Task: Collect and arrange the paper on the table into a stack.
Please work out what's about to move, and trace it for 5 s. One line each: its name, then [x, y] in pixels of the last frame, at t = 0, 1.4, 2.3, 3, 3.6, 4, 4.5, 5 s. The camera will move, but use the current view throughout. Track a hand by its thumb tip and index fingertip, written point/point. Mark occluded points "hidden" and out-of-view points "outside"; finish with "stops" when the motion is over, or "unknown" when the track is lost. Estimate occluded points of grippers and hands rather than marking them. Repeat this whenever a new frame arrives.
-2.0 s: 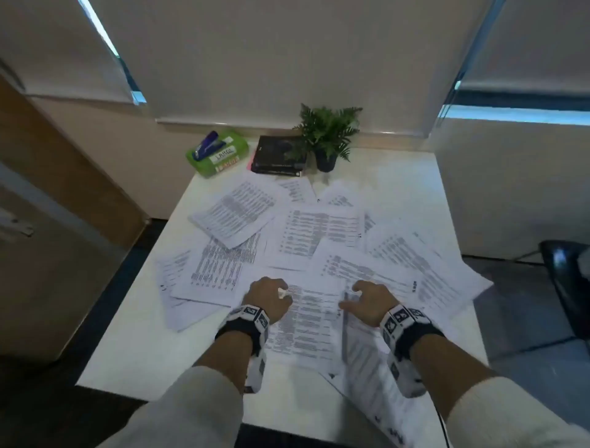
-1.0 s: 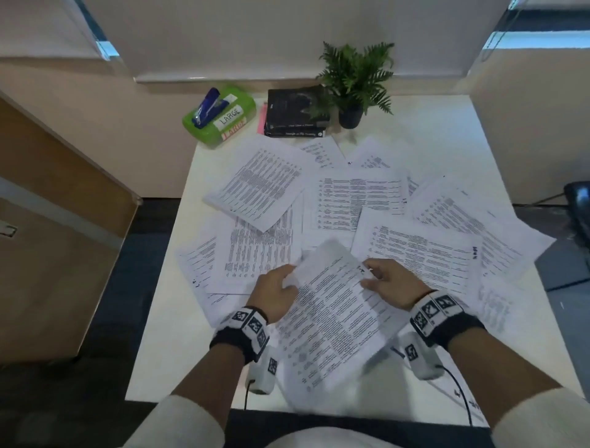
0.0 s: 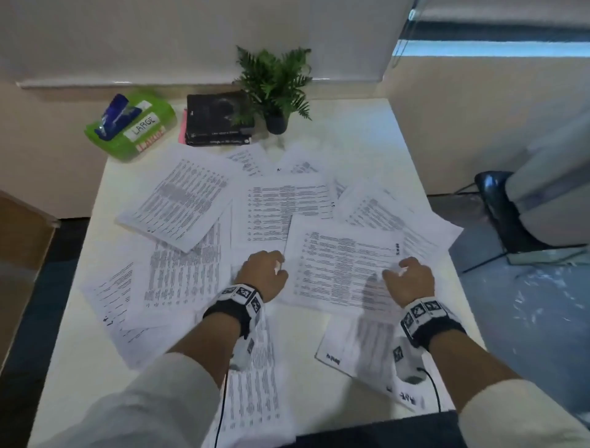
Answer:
printed paper sheet: [343, 268] [216, 373] [230, 376] hidden hidden hidden hidden hidden
printed paper sheet: [371, 356] [382, 324] [319, 323] [208, 390] [265, 379] stops
printed paper sheet: [396, 220] [396, 220] [396, 220] [396, 220] [395, 238] [396, 236] [408, 244] [416, 249]
left hand: [283, 270]/[281, 259] [168, 375]/[149, 371] [230, 290]/[236, 281] [169, 378]/[140, 359] [306, 284]/[313, 283] [330, 285]/[337, 284] [314, 262]/[321, 260] [310, 272]/[318, 270]
right hand: [385, 271]/[397, 266] [403, 293]/[425, 272] [345, 252]/[346, 257] [319, 281]/[327, 286] [425, 259]/[448, 265] [425, 259]/[422, 255] [444, 272]/[445, 271] [459, 272]/[459, 280]

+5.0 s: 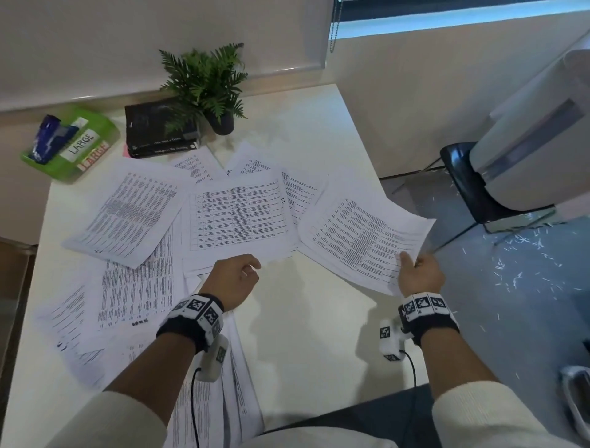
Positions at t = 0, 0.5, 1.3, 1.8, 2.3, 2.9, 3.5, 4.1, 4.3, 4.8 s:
printed paper sheet: [364, 236] [356, 217] [136, 413] [153, 389] [163, 373] hidden hidden hidden hidden hidden
printed paper sheet: hidden hidden [347, 223] hidden hidden [216, 293] [172, 402] [181, 390] [181, 396] [165, 406]
printed paper sheets: [240, 217] [240, 217] [240, 217] [240, 217] [240, 217] [240, 217] [240, 217] [231, 220] [240, 218] [253, 196]
left hand: [253, 274]/[261, 271] [254, 229]/[262, 217] [127, 387]/[114, 392] unknown
right hand: [406, 254]/[408, 261] [407, 243]/[402, 234] [308, 252]/[320, 254] unknown

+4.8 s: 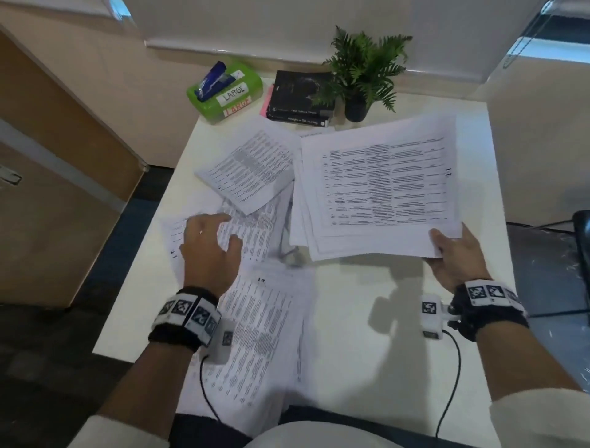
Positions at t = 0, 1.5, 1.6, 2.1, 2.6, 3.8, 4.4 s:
printed paper sheets: [380, 189] [241, 330] [240, 333] [250, 337] [250, 337] hidden hidden
printed paper sheet: hidden [377, 175] [382, 179] [368, 233] [258, 288] [241, 328] hidden
printed paper sheet: [251, 164] [251, 164] [251, 164] [251, 164] [251, 164] [250, 158] [189, 248]
left hand: [233, 236]/[228, 216] [208, 318]/[194, 315] [209, 317]/[193, 313] [239, 275]/[226, 260] [224, 291]/[209, 271] [202, 321]/[184, 294] [227, 269]/[216, 258]
right hand: [429, 234]/[431, 216] [378, 211]/[382, 219] [383, 211]/[387, 215] [349, 271]/[352, 258] [320, 281]/[318, 291] [254, 192]/[249, 189] [165, 261]/[150, 227]

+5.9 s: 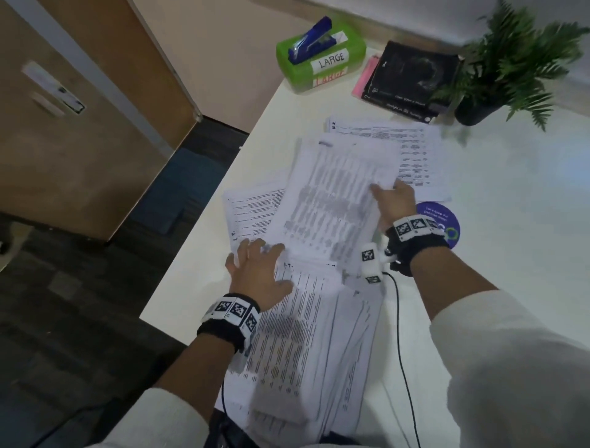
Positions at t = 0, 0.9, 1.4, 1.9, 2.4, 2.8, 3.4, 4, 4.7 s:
printed paper sheet: [334, 199] [279, 311] [283, 318] [285, 298] [281, 336] [281, 336] hidden hidden hidden
printed paper sheet: [401, 155] [401, 155] [384, 159] [378, 158] [435, 168] [382, 221] [274, 336] [280, 338] [299, 382]
printed paper sheet: [255, 214] [255, 214] [255, 214] [255, 214] [255, 214] [255, 214] [255, 214] [304, 202] [276, 250]
left hand: [289, 282]/[282, 247] [237, 308]/[226, 282] [237, 318]/[227, 311] [244, 319]/[227, 310] [252, 290]/[241, 266] [346, 257]/[331, 244] [233, 330]/[238, 325] [236, 323]/[216, 291] [247, 284]/[244, 275]
right hand: [372, 185]/[376, 184] [353, 255]/[353, 253] [410, 181]/[415, 198] [408, 181]/[442, 179] [472, 212]/[475, 210] [375, 298]/[374, 271] [359, 245]/[368, 248] [356, 216]/[358, 211] [353, 283]/[351, 287]

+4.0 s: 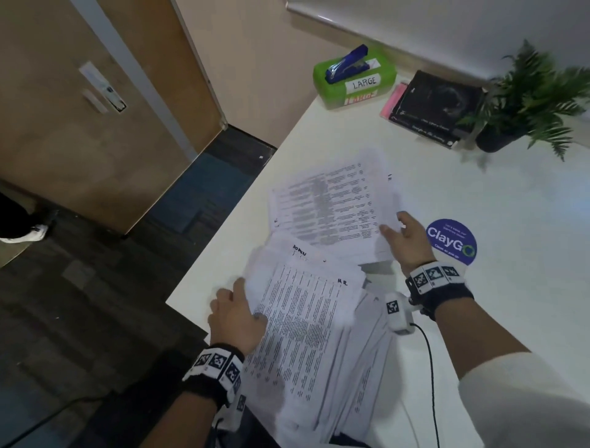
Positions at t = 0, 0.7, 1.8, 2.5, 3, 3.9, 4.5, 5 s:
printed paper sheet: [300, 334] [321, 375] hidden hidden hidden hidden hidden hidden
printed paper sheet: [332, 208] [301, 253] [284, 342] [284, 342] hidden hidden hidden hidden
printed paper sheet marked HR: [395, 189] [395, 189] [351, 192] [345, 255] [309, 345] [426, 343] [453, 328] [467, 318]
stack of printed papers: [309, 346] [309, 346] [309, 346] [309, 346] [308, 333] [369, 327] [390, 315] [399, 313]
left hand: [260, 315]/[243, 283] [277, 277]/[273, 269] [313, 216]/[309, 180] [309, 207]/[299, 174] [279, 308]/[248, 278] [372, 300]/[331, 265] [395, 295]/[359, 260] [407, 299]/[374, 267]
right hand: [382, 224]/[384, 220] [377, 285]/[375, 289] [395, 211]/[399, 210] [398, 230]/[400, 227] [391, 325]/[407, 318] [424, 324]/[443, 339] [451, 333]/[459, 349] [434, 318]/[455, 338]

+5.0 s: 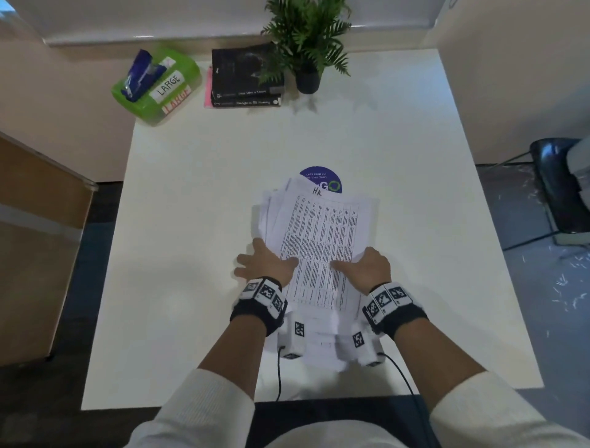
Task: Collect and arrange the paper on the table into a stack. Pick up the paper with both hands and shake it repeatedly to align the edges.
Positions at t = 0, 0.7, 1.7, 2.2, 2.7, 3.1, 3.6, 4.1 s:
printed paper sheet marked HR: [320, 254] [316, 251] [332, 198] [336, 213] [339, 169] [335, 188] [334, 207] [337, 182]
stack of printed papers: [318, 268] [314, 262] [330, 182] [332, 191] [333, 158] [332, 176] [331, 198] [333, 174]
left hand: [297, 259]/[259, 248] [287, 254]/[276, 236] [295, 196]/[279, 174] [286, 190]/[277, 169] [286, 176]/[265, 143] [298, 173]/[286, 160] [296, 189]/[274, 162] [285, 172]/[273, 152]
right hand: [326, 261]/[353, 265] [340, 259]/[357, 261] [368, 193]/[375, 178] [364, 181]/[378, 165] [390, 163]/[401, 150] [367, 169]/[372, 156] [370, 181]/[383, 173] [383, 172]/[397, 154]

